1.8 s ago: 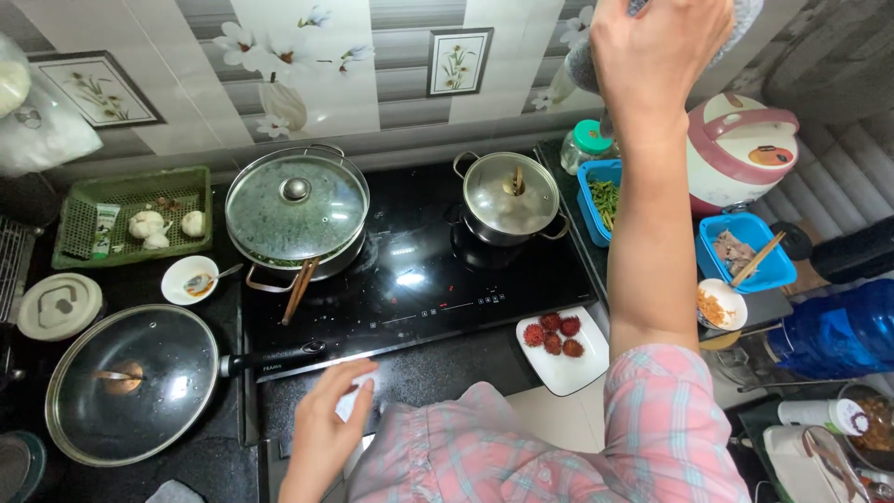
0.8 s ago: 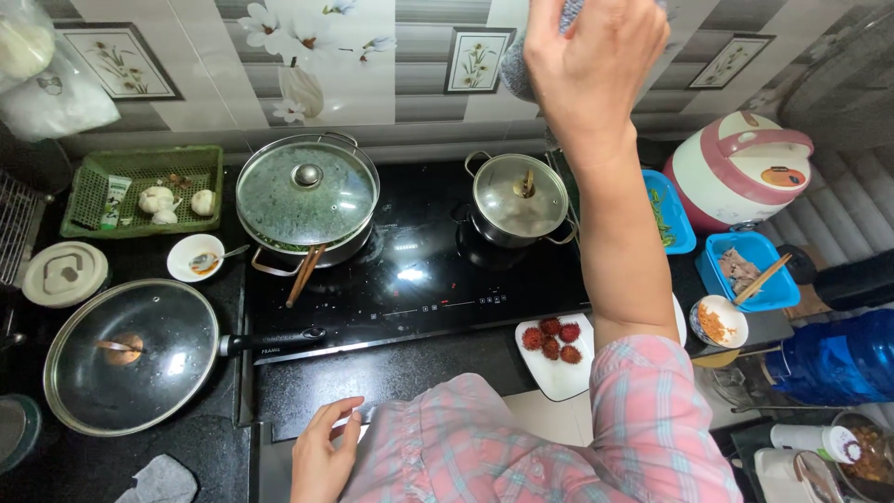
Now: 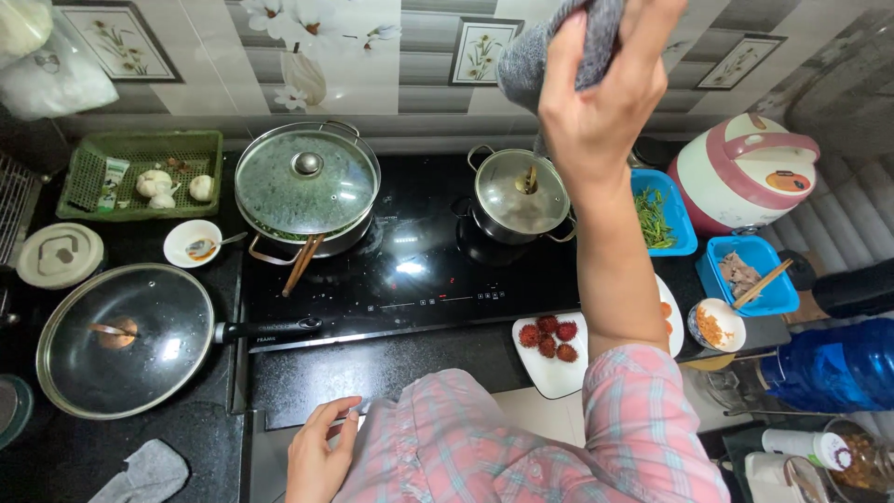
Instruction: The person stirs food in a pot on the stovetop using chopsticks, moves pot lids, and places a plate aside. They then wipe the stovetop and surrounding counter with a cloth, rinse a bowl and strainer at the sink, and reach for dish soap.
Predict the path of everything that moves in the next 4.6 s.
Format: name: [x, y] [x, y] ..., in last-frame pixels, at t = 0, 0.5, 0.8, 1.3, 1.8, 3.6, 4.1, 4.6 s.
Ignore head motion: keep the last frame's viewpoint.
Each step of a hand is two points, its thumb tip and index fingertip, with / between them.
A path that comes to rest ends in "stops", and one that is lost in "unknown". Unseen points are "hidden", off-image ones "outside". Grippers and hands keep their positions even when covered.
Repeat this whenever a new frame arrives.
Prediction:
grey wiping cloth: [552, 56] [511, 58] [458, 56] outside [318, 50] hidden [324, 63] hidden
left hand: [354, 415]/[357, 398] [358, 419]/[360, 403] [365, 414]/[365, 400] [383, 408]/[380, 393] [368, 365]/[368, 352] [328, 377]/[328, 368] [323, 378]/[325, 370] [319, 372]/[320, 364]
right hand: [573, 20]/outside [523, 72]/[528, 22] [486, 68]/[474, 41] outside [369, 53]/[346, 42] unknown

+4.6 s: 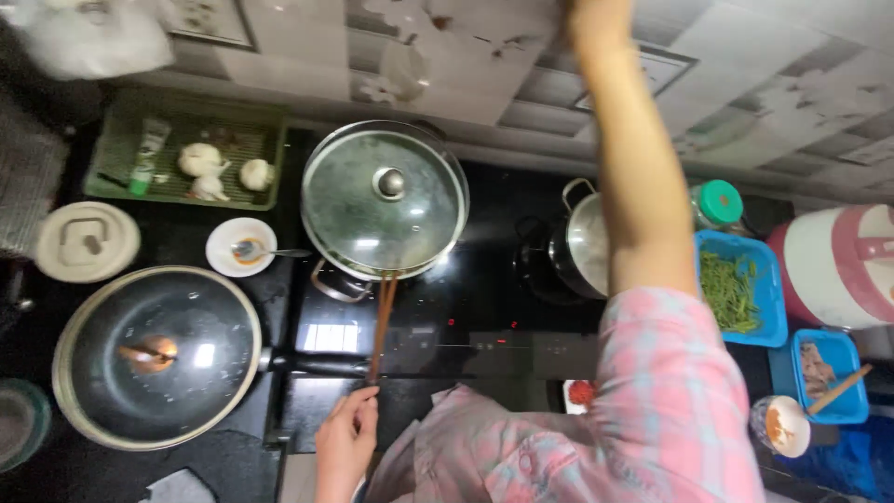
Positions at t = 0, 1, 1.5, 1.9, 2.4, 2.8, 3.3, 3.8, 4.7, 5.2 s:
grey wiping cloth: hidden hidden hidden hidden [543, 40] [504, 109] [470, 170] [514, 131] [447, 192] [423, 217]
left hand: [371, 404]/[372, 393] [376, 397]/[376, 385] [366, 398]/[366, 387] [370, 381]/[369, 372] [389, 372]/[390, 360] [401, 387]/[398, 375] [408, 384]/[405, 372] [395, 381]/[395, 370] [382, 373]/[382, 361] [305, 216]/[311, 218]

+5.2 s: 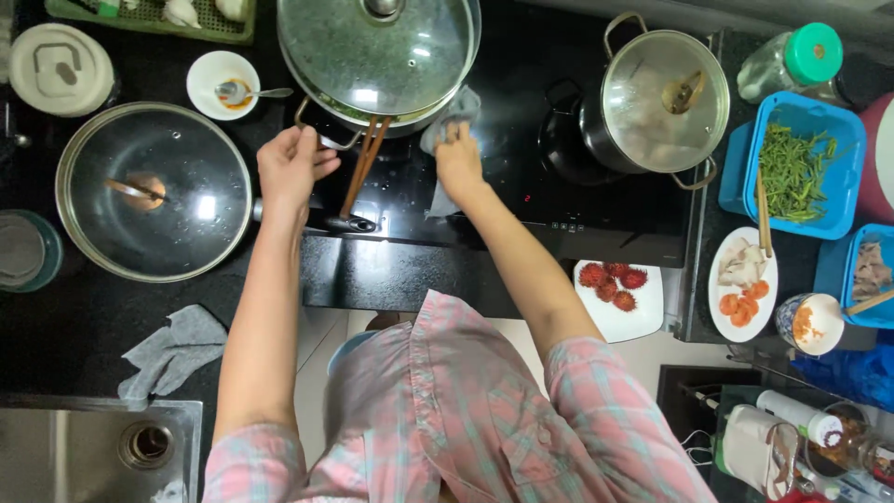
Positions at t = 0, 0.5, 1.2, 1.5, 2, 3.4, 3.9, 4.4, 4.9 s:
grey wiping cloth: [453, 123] [407, 166] [276, 141] [301, 179] [299, 120] [399, 265] [487, 292] [526, 319] [560, 338]
black frying pan with glass lid: [154, 193] [154, 193] [139, 168] [136, 156] [134, 176] [305, 239] stops
small white sauce bowl with spoon: [223, 85] [223, 85] [223, 85] [223, 85] [223, 85] [200, 73] [224, 36] [260, 73] [359, 225]
left hand: [308, 129]/[316, 130] [331, 137]/[334, 154] [308, 246]/[311, 205] [289, 263]/[296, 242] [243, 348]/[245, 323] [240, 117]/[149, 47] [251, 78]/[189, 6] [276, 115]/[226, 67] [366, 253]/[328, 209]
right hand: [443, 153]/[440, 139] [409, 201]/[395, 181] [334, 166]/[279, 144] [352, 200]/[304, 189] [339, 167]/[301, 121] [432, 278]/[416, 260] [502, 311]/[496, 289] [542, 333]/[535, 313] [581, 350]/[572, 337]

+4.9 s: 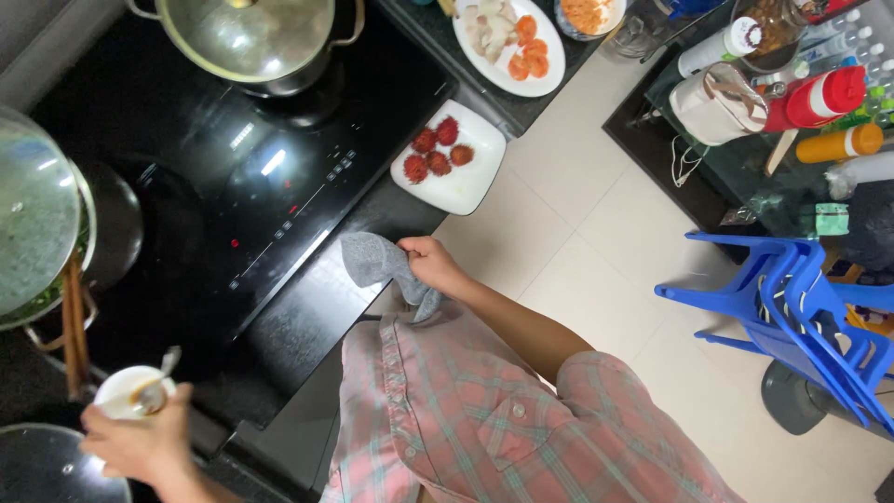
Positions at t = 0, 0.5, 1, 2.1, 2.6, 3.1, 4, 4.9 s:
grey wiping cloth: [384, 268] [508, 228] [611, 220] [619, 175] [613, 173] [553, 214] [189, 332] [186, 362]
small white sauce bowl with spoon: [136, 397] [409, 196] [588, 27] outside outside outside stops
left hand: [182, 396]/[98, 417] [427, 228]/[376, 172] [584, 71]/outside [590, 4]/outside [583, 21]/outside [479, 223]/[467, 209] [380, 416]/[367, 409] [336, 414]/[325, 406]
right hand: [412, 254]/[393, 256] [534, 227]/[519, 225] [636, 225]/[621, 218] [647, 190]/[631, 187] [639, 179]/[627, 181] [579, 197]/[568, 209] [211, 323]/[183, 315] [233, 357]/[195, 356]

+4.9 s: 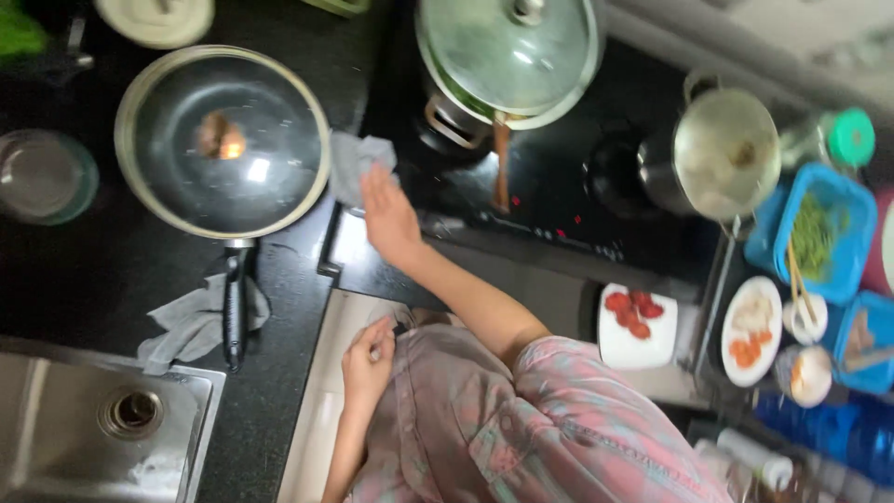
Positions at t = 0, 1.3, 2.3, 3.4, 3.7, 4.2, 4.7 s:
grey wiping cloth: [359, 165] [414, 200] [524, 119] [501, 44] [419, 18] outside [457, 12]
dark brown wooden chopsticks: [501, 161] [501, 161] [501, 161] [376, 297] [313, 288] [302, 258] [332, 235]
large steel pot with glass lid: [508, 50] [508, 50] [508, 50] [421, 147] [391, 144] [377, 128] [387, 107]
left hand: [387, 335]/[386, 318] [410, 319]/[411, 302] [435, 174]/[422, 156] [342, 233]/[358, 231] [303, 228]/[317, 227] [291, 218]/[305, 217] [293, 213]/[308, 212]
right hand: [379, 205]/[372, 172] [442, 201]/[430, 176] [519, 146]/[513, 111] [505, 81]/[494, 50] [451, 39]/[425, 22] [483, 14]/outside [488, 44]/[464, 13]

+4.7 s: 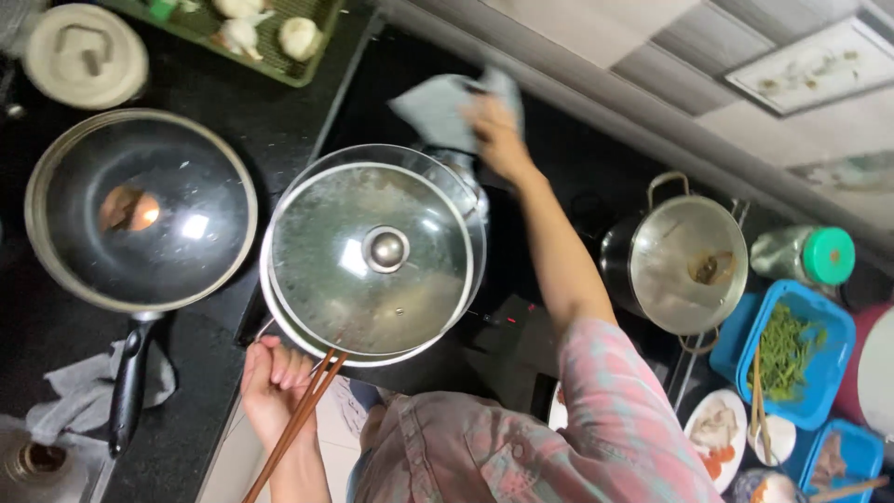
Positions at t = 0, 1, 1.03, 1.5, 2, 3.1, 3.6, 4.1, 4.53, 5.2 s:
grey wiping cloth: [454, 109] [430, 149] [433, 149] [526, 148] [549, 187] [330, 276] [385, 337] [505, 264] [341, 326] [511, 373]
dark brown wooden chopsticks: [296, 425] [316, 396] [312, 396] [334, 394] [388, 358] [425, 288] stops
large steel pot with glass lid: [374, 256] [362, 251] [357, 250] [392, 216] [445, 195] [468, 214] stops
left hand: [256, 345]/[274, 346] [243, 352]/[262, 353] [241, 351]/[259, 351] [283, 310]/[301, 313] [346, 277]/[362, 277] [292, 471]/[291, 458] [318, 452]/[322, 443] [334, 469]/[339, 459] [343, 471]/[347, 460] [403, 478]/[406, 470]
right hand: [485, 141]/[461, 111] [464, 184]/[441, 151] [473, 180]/[451, 147] [523, 182]/[537, 143] [519, 214]/[531, 185] [350, 310]/[327, 279] [418, 351]/[402, 328] [493, 289]/[496, 267] [362, 351]/[359, 326] [518, 412]/[527, 379]

